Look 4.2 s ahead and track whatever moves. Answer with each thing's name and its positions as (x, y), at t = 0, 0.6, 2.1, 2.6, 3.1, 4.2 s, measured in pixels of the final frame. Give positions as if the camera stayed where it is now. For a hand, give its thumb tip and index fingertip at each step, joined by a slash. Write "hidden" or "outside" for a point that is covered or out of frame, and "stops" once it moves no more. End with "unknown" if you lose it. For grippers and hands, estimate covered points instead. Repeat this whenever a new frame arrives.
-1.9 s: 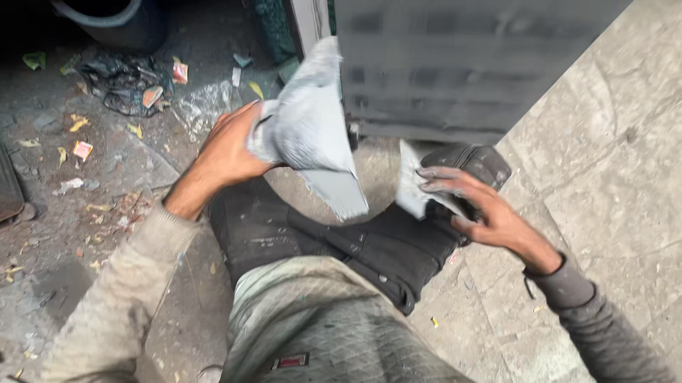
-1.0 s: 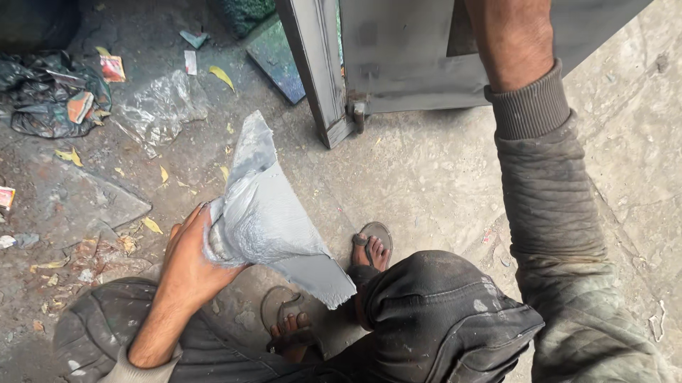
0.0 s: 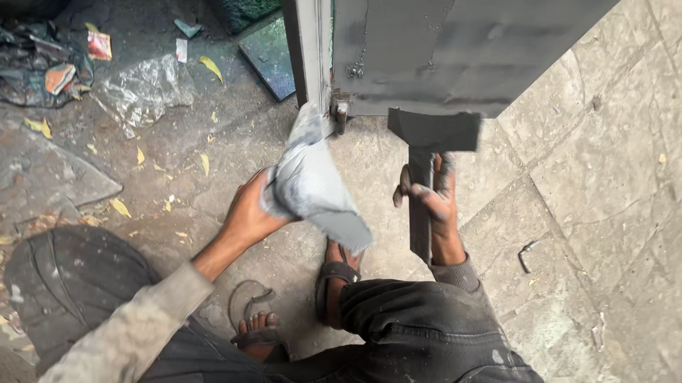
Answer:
wide triangular scraper with grey putty: (311, 183) (353, 163) (263, 189) (259, 189) (277, 175) (276, 172)
T-shaped putty knife: (424, 165) (412, 177) hidden (411, 79) (407, 124) (473, 49)
left hand: (304, 216)/(289, 170) (348, 217)/(357, 183) (254, 219)/(237, 167) (246, 222)/(233, 168) (265, 205)/(254, 152) (261, 201)/(249, 147)
right hand: (412, 192)/(429, 150) (430, 222)/(419, 186) unknown

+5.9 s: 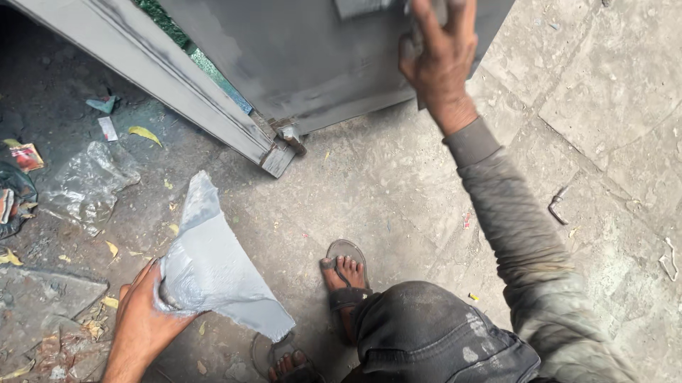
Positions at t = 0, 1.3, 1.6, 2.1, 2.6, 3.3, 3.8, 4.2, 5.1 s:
wide triangular scraper with grey putty: (209, 266) (249, 269) (260, 257) (335, 244) (252, 291) (223, 324) (258, 271) (288, 245) (276, 263)
T-shaped putty knife: (405, 19) (447, 17) (404, 126) (390, 238) (356, 245) (314, 359) (347, 231) (328, 274) (354, 266)
left hand: (215, 297)/(182, 259) (248, 310)/(221, 255) (259, 295)/(242, 247) (331, 277)/(320, 225) (219, 290)/(224, 270) (177, 266)/(195, 231) (261, 288)/(236, 254) (288, 272)/(266, 231) (258, 295)/(240, 249)
right hand: (425, 31)/outside (458, 16)/outside (401, 144)/(391, 105) (383, 262)/(373, 219) (365, 254)/(345, 220) (308, 357)/(270, 334) (347, 255)/(339, 204) (345, 291)/(315, 275) (407, 279)/(359, 285)

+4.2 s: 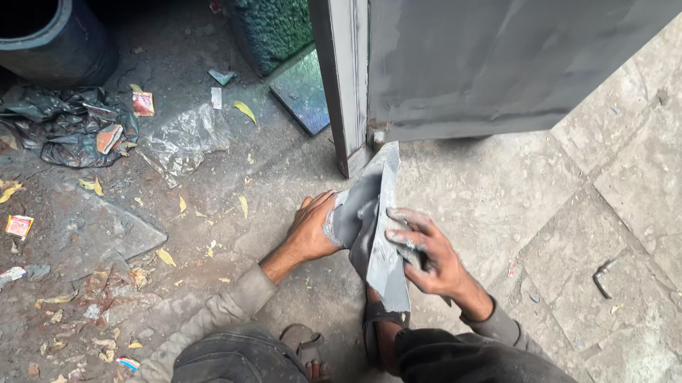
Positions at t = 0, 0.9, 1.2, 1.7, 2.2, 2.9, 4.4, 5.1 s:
wide triangular scraper with grey putty: (360, 213) (350, 222) (301, 235) (319, 255) (315, 274) (339, 295) (394, 249) (383, 264)
T-shaped putty knife: (399, 239) (409, 251) (472, 235) (445, 144) (469, 147) (575, 145) (439, 144) (562, 132)
left hand: (353, 236)/(345, 195) (327, 244)/(325, 200) (298, 259)/(282, 216) (309, 284)/(300, 245) (304, 294)/(300, 254) (327, 312)/(326, 265) (385, 277)/(366, 237) (372, 285)/(368, 242)
right hand: (406, 261)/(391, 234) (455, 276)/(411, 267) (473, 254)/(465, 222) (455, 159)/(426, 151) (484, 149)/(465, 146) (590, 152)/(566, 149) (466, 159)/(429, 147) (587, 148)/(562, 130)

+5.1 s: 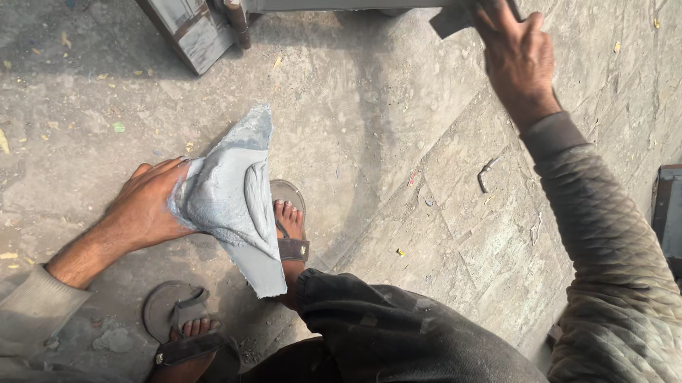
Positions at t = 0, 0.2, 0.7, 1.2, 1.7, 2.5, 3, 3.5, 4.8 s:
wide triangular scraper with grey putty: (229, 198) (231, 190) (313, 181) (196, 171) (148, 196) (130, 141) (42, 113) (52, 75) hidden
T-shaped putty knife: (480, 15) (526, 13) (365, 211) (314, 33) (415, 8) (294, 213) (283, 139) (277, 102) hidden
left hand: (212, 228)/(206, 168) (221, 231)/(209, 174) (296, 208)/(291, 151) (186, 213)/(151, 155) (145, 231)/(123, 177) (145, 181)/(28, 148) (63, 177)/outside (65, 103)/(6, 33) unknown
right hand: (501, 43)/(481, 11) (549, 30)/(529, 8) (351, 210)/(352, 175) (332, 58)/(301, 39) (456, 15)/(419, 15) (314, 258)/(284, 178) (290, 176)/(275, 122) (294, 134)/(286, 83) unknown

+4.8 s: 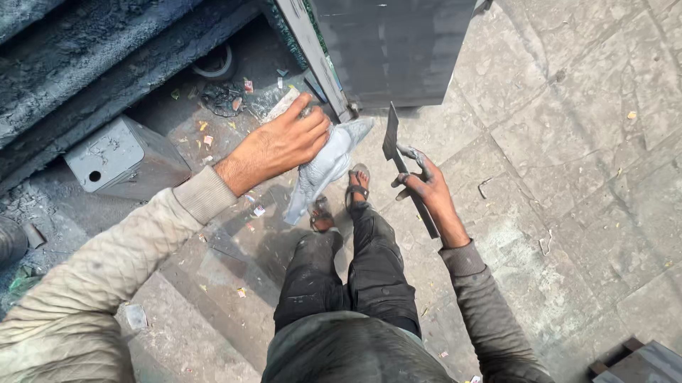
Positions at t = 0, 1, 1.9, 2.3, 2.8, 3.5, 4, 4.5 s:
wide triangular scraper with grey putty: (323, 157) (257, 131) (363, 167) (368, 164) (309, 169) (286, 201) (279, 202) (285, 204)
T-shaped putty knife: (399, 160) (377, 219) (473, 150) (433, 183) (410, 154) (330, 40) (341, 49) (345, 41)
left hand: (310, 150)/(314, 139) (226, 141)/(239, 115) (341, 198)/(332, 153) (344, 201)/(326, 147) (299, 197)/(283, 151) (284, 217)/(267, 192) stops
right hand: (403, 186)/(401, 159) (386, 229)/(371, 200) (460, 198)/(473, 140) (433, 208)/(441, 158) (403, 177)/(409, 144) (325, 69)/(321, 36) (333, 71)/(331, 37) (332, 64)/(333, 29)

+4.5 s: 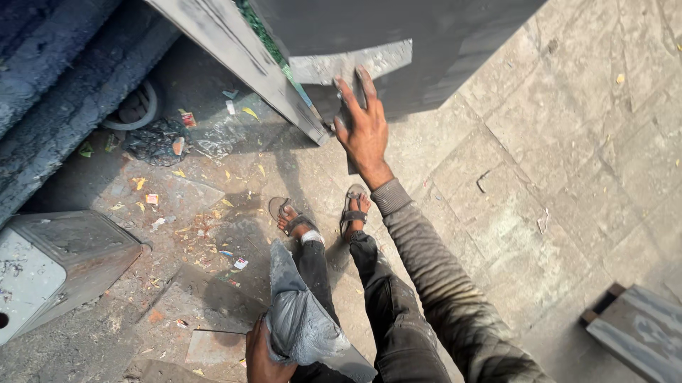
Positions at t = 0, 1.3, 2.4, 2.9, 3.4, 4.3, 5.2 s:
wide triangular scraper with grey putty: (303, 324) (355, 305) (395, 287) (407, 309) outside outside (335, 378)
T-shaped putty knife: (354, 83) (460, 59) (576, 363) (627, 330) outside (432, 349) (481, 362)
left hand: (301, 347)/(268, 309) (359, 335)/(326, 295) (394, 319)/(342, 309) (403, 342)/(353, 323) outside (382, 382)/(381, 381) outside/(313, 376)
right hand: (333, 114)/(334, 70) (441, 99)/(452, 53) outside/(555, 350) (621, 371)/(604, 298) outside (436, 354)/(402, 317) outside/(457, 368)

